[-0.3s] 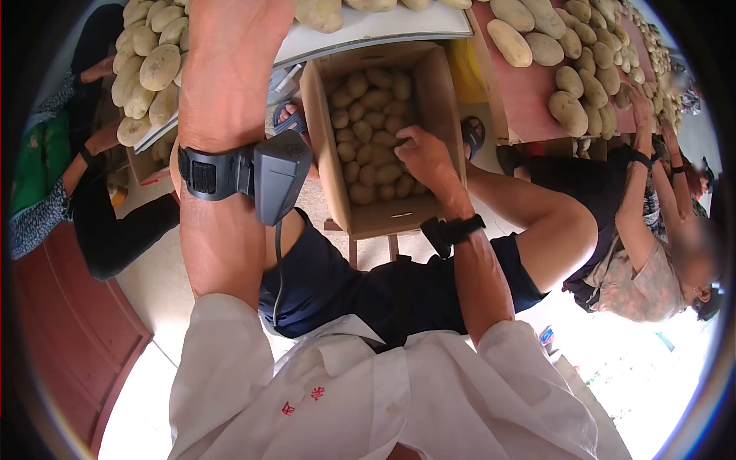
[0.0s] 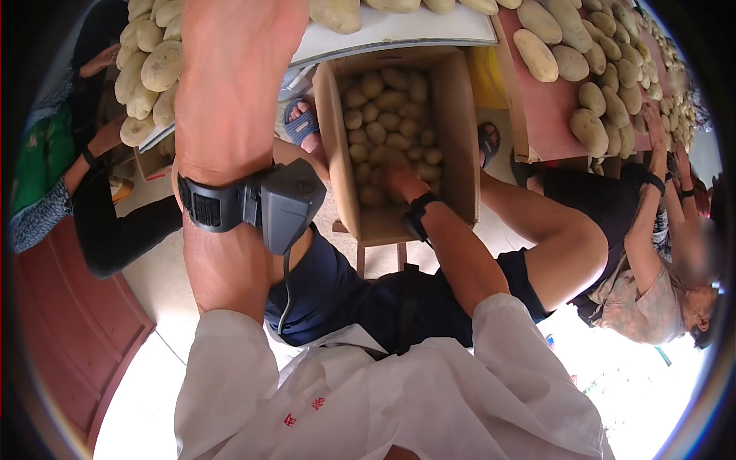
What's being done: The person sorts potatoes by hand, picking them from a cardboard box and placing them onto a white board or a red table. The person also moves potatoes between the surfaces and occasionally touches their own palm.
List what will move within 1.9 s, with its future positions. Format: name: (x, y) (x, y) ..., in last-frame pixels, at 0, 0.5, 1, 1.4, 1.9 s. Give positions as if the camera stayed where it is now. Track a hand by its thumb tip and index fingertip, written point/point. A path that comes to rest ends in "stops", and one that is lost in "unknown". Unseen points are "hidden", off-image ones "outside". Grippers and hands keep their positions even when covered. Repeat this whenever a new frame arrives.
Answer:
small round potato: hidden hidden (483, 147) (588, 98) (578, 102)
right hand: (380, 176)/(383, 170) (369, 179)/(377, 164) (469, 165)/(480, 123) (579, 129)/(586, 106) (476, 150)/(470, 133)

